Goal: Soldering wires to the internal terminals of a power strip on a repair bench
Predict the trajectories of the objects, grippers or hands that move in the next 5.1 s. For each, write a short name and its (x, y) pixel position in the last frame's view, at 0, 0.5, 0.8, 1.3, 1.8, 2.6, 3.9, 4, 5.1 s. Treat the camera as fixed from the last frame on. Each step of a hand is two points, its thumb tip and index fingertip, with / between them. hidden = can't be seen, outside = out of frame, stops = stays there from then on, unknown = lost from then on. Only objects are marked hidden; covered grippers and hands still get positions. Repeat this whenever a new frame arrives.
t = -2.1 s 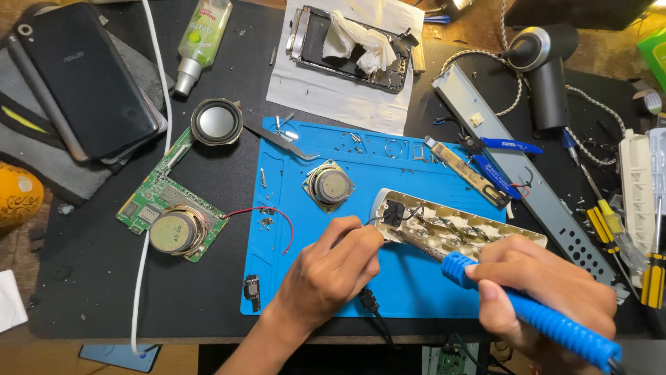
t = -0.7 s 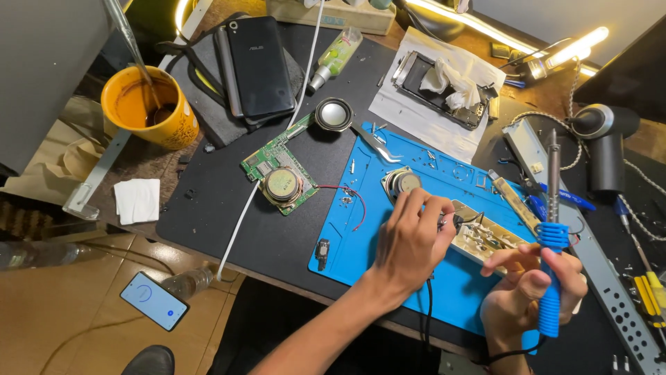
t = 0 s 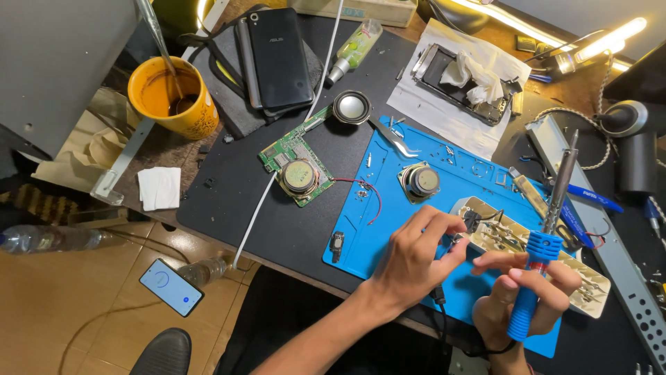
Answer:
blue-handled soldering iron: (543, 246) (519, 261) (486, 250) (451, 228) (554, 249) (566, 284) (564, 299) (564, 299) (555, 295)
thin red wire: (369, 185) (369, 185) (369, 185) (362, 198) (409, 223) (430, 229) (428, 237) (428, 237) (432, 231)
left hand: (463, 240)/(461, 229) (339, 182)/(346, 172) (318, 185)/(332, 187) (325, 190)/(328, 183) (406, 201)/(407, 197) (490, 214)/(490, 211) (494, 221)/(481, 198) stops
right hand: (509, 283)/(517, 274) (487, 293)/(498, 295) (458, 287)/(469, 286) (425, 259)/(439, 264) (521, 289)/(545, 288) (586, 325)/(592, 306) (607, 328)/(593, 317) (609, 327)/(592, 317) (590, 328)/(589, 316)

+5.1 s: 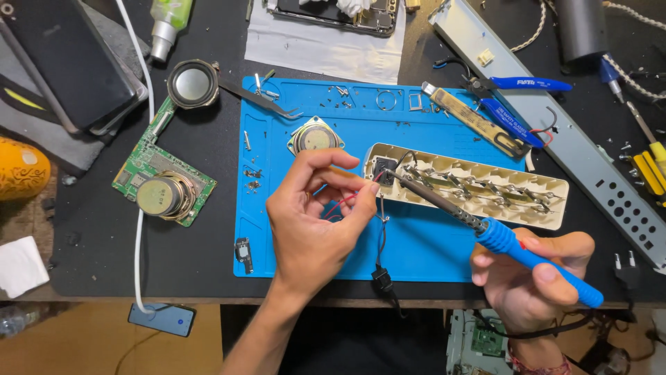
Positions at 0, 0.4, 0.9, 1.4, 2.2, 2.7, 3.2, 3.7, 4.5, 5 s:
blue-handled soldering iron: (494, 235) (491, 236) (490, 238) (491, 240) (491, 240) (494, 239) (523, 211) (500, 229) (486, 237) (484, 236)
thin red wire: (341, 203) (338, 213) (346, 208) (349, 210) (357, 211) (362, 211) (357, 215) (344, 209) stops
left hand: (374, 187)/(355, 167) (379, 190)/(359, 173) (389, 191)/(368, 175) (390, 191)/(370, 178) (388, 193)/(369, 180) (390, 193)/(374, 180) (390, 191)/(366, 183) (379, 183)/(354, 176) (381, 182)/(357, 172) (383, 185)/(363, 176)
right hand: (537, 266)/(536, 251) (532, 271)/(529, 248) (531, 274)/(528, 248) (531, 277)/(523, 250) (527, 277)/(524, 253) (540, 280)/(515, 241) (574, 259)/(524, 190) (508, 236)/(511, 216) (490, 247)/(497, 230) (490, 246)/(496, 228)

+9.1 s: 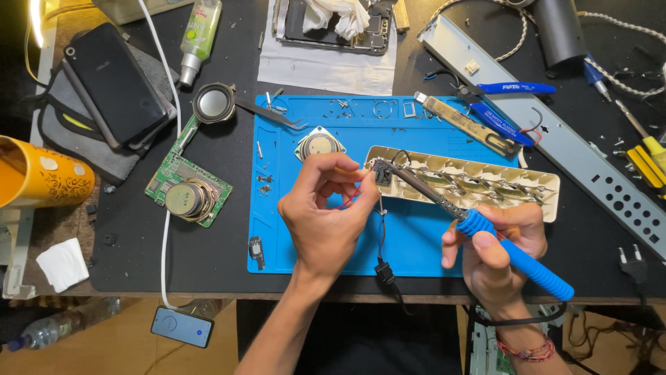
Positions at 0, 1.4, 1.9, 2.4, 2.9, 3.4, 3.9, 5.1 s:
blue-handled soldering iron: (473, 224) (465, 227) (456, 226) (467, 226) (506, 247) (512, 247) (515, 255) (514, 256)
thin red wire: (350, 198) (341, 216) (330, 213) (331, 198) (360, 199) (376, 193) (397, 197) (395, 198)
left hand: (372, 173)/(357, 171) (364, 176)/(346, 166) (353, 177)/(336, 167) (356, 178)/(339, 168) (380, 189)/(376, 170) (402, 180)/(395, 165) (416, 187)/(414, 172) (414, 187)/(413, 178)
right hand: (477, 232)/(486, 216) (458, 239)/(476, 221) (448, 240)/(463, 223) (470, 236)/(484, 219) (507, 235)/(488, 264) (509, 251)/(530, 242) (512, 260)/(532, 244) (512, 259)/(530, 248)

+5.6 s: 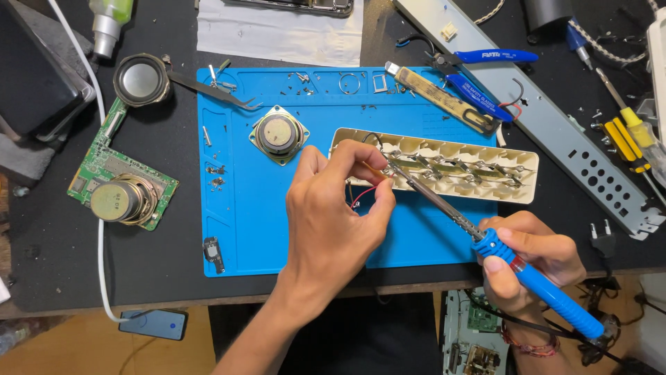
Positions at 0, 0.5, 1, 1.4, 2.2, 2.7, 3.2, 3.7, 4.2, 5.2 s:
blue-handled soldering iron: (491, 248) (491, 247) (494, 249) (495, 250) (490, 250) (490, 248) (491, 244) (503, 242) (517, 230) (519, 228)
thin red wire: (362, 194) (362, 194) (369, 197) (372, 195) (367, 195) (367, 196) (370, 196) (367, 197) (373, 201) (375, 203)
left hand: (382, 181)/(383, 171) (383, 184)/(383, 171) (391, 185)/(391, 175) (391, 183)/(391, 174) (388, 183)/(388, 174) (391, 183)/(388, 174) (392, 186)/(390, 177) (387, 185)/(389, 175) (397, 190)/(396, 183) (397, 188)/(397, 185)
right hand: (493, 249)/(508, 240) (491, 248)/(508, 237) (490, 250)/(503, 235) (488, 256)/(504, 243) (482, 254)/(497, 245) (483, 253)/(498, 241) (489, 247)/(503, 235) (506, 248)/(514, 236) (527, 232)/(529, 224) (534, 228)/(528, 220)

